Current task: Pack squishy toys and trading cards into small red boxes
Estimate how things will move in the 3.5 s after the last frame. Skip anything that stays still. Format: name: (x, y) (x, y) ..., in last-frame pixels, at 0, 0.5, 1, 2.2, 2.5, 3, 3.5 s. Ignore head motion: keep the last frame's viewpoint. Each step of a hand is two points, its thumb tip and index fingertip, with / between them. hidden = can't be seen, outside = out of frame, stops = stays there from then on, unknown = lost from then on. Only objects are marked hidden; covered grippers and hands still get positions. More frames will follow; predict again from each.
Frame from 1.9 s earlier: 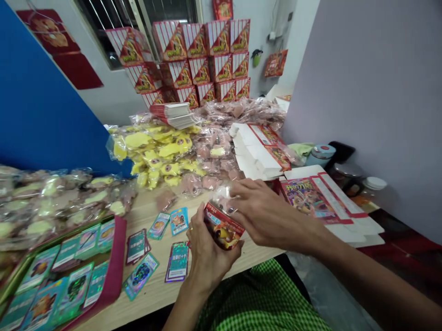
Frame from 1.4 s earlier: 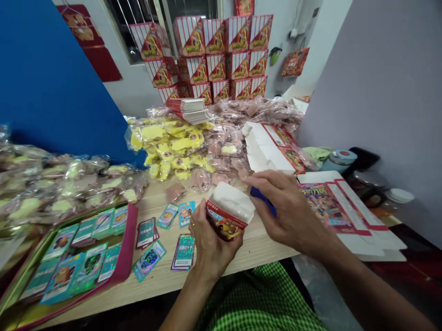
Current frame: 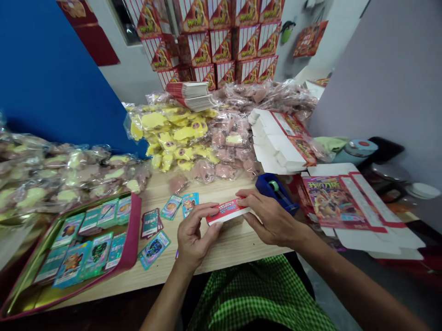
right hand: (246, 214)/(236, 209) (245, 210)/(242, 216) (259, 212)/(246, 205) (278, 203)/(286, 208) (282, 210)/(287, 214) (232, 220)/(226, 202) (221, 212)/(230, 187)

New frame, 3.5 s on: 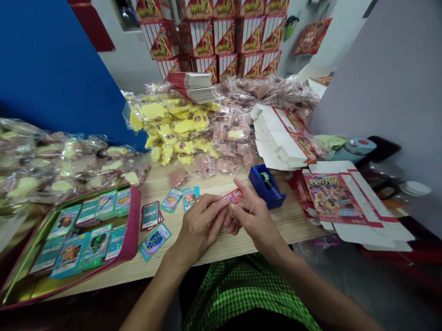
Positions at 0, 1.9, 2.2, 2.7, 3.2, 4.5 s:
small red printed box: (231, 199) (86, 192) stops
small red printed box: (338, 198) (211, 204) (225, 249) (235, 226) (246, 269) (238, 284)
left hand: (222, 211)/(231, 201) (211, 234)/(208, 196) (222, 259)/(223, 206) (234, 221)/(229, 211) (222, 229)/(227, 227) (222, 248)/(226, 246)

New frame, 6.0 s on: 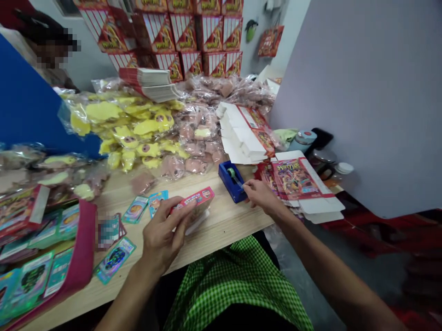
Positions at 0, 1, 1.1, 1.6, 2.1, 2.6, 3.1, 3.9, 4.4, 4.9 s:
small red printed box: (195, 206) (185, 205) (182, 207) (184, 206) (190, 200) (207, 231) (208, 217) (203, 215) (201, 215) (199, 208)
bagged pink squishy toy: hidden hidden hidden hidden (190, 166) (190, 166) (189, 163) (219, 184) (225, 193) hidden
left hand: (183, 211)/(192, 204) (180, 214)/(178, 208) (179, 214)/(175, 206) (186, 209)/(186, 191) (193, 204)/(197, 188) (191, 221)/(187, 217) (212, 242)/(205, 200) (209, 228)/(191, 189) (210, 230)/(189, 189) (220, 225)/(181, 184)
right hand: (244, 186)/(242, 188) (186, 212)/(191, 179) (183, 210)/(191, 180) (186, 209)/(198, 179) (185, 210)/(199, 180) (213, 179)/(204, 174) (201, 164)/(200, 164) (225, 155)/(217, 162) (230, 160)/(220, 167) (202, 160)/(211, 169)

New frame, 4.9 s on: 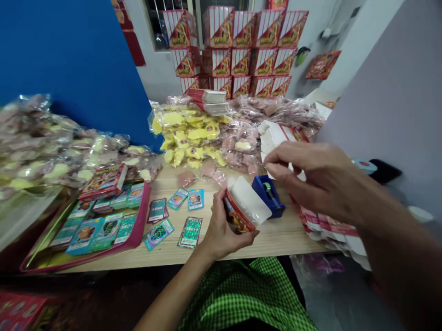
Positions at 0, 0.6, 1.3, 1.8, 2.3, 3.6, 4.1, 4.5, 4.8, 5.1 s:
small red printed box: (242, 209) (234, 225) (234, 225) (234, 225) (234, 225) (226, 209) (231, 217) (222, 224) (227, 218) (224, 216)
holographic picture trading card: (159, 234) (166, 227) (160, 232) (160, 236) (204, 196) hidden hidden hidden hidden hidden
green text trading card: (191, 232) (187, 232) (188, 233) (186, 237) (216, 196) hidden hidden hidden hidden hidden
left hand: (257, 231)/(228, 185) (168, 229)/(169, 226) (151, 246)/(158, 239) (154, 247)/(159, 246) (210, 197)/(208, 194) unknown
right hand: (267, 167)/(268, 176) (193, 244)/(191, 225) (190, 250)/(184, 250) (196, 250)/(190, 251) (223, 189)/(218, 189) (240, 214)/(235, 205) (242, 227)/(236, 218) (241, 226)/(234, 216) (247, 217)/(239, 220) (250, 222)/(240, 221)

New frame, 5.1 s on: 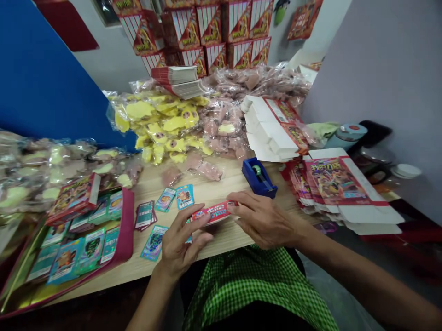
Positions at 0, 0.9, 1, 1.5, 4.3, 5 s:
small red printed box: (211, 215) (226, 199) (224, 200) (227, 197) (91, 192) (91, 192)
small red printed box: (336, 180) (336, 180) (336, 180) (336, 180) (244, 195) (216, 220)
left hand: (207, 231)/(211, 218) (221, 209)/(226, 201) (222, 210)/(228, 202) (222, 207)/(228, 201) (214, 222)/(219, 204) (222, 216)/(210, 204)
right hand: (240, 217)/(229, 217) (271, 189)/(272, 195) (277, 194)/(279, 200) (245, 205)/(249, 214) (286, 247)/(276, 205) (231, 204)/(227, 204)

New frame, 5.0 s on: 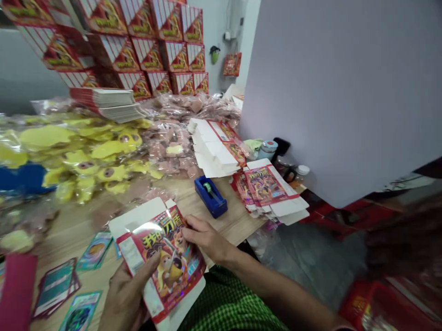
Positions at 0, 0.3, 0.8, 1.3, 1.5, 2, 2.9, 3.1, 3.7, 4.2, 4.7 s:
small red printed box: (164, 257) (182, 258) (177, 307) outside outside outside (159, 241) (157, 240) (146, 242) (149, 241) (173, 269)
left hand: (166, 253)/(157, 239) (177, 249)/(157, 237) (158, 269)/(167, 257) (152, 291)/(154, 282) (153, 287)/(156, 267) (164, 316)/(167, 299) (159, 250)/(163, 242) (161, 249)/(165, 240) (158, 254)/(162, 238) (168, 233)/(168, 230) (163, 262)/(160, 255)
right hand: (179, 233)/(175, 234) (187, 227)/(182, 220) (191, 247)/(197, 254) (183, 265)/(189, 273) (182, 261)/(185, 267) (189, 288)/(190, 301) (223, 209)/(227, 214) (223, 213)/(227, 218) (162, 244)/(167, 204) (168, 242)/(181, 203) (176, 210)/(166, 201)

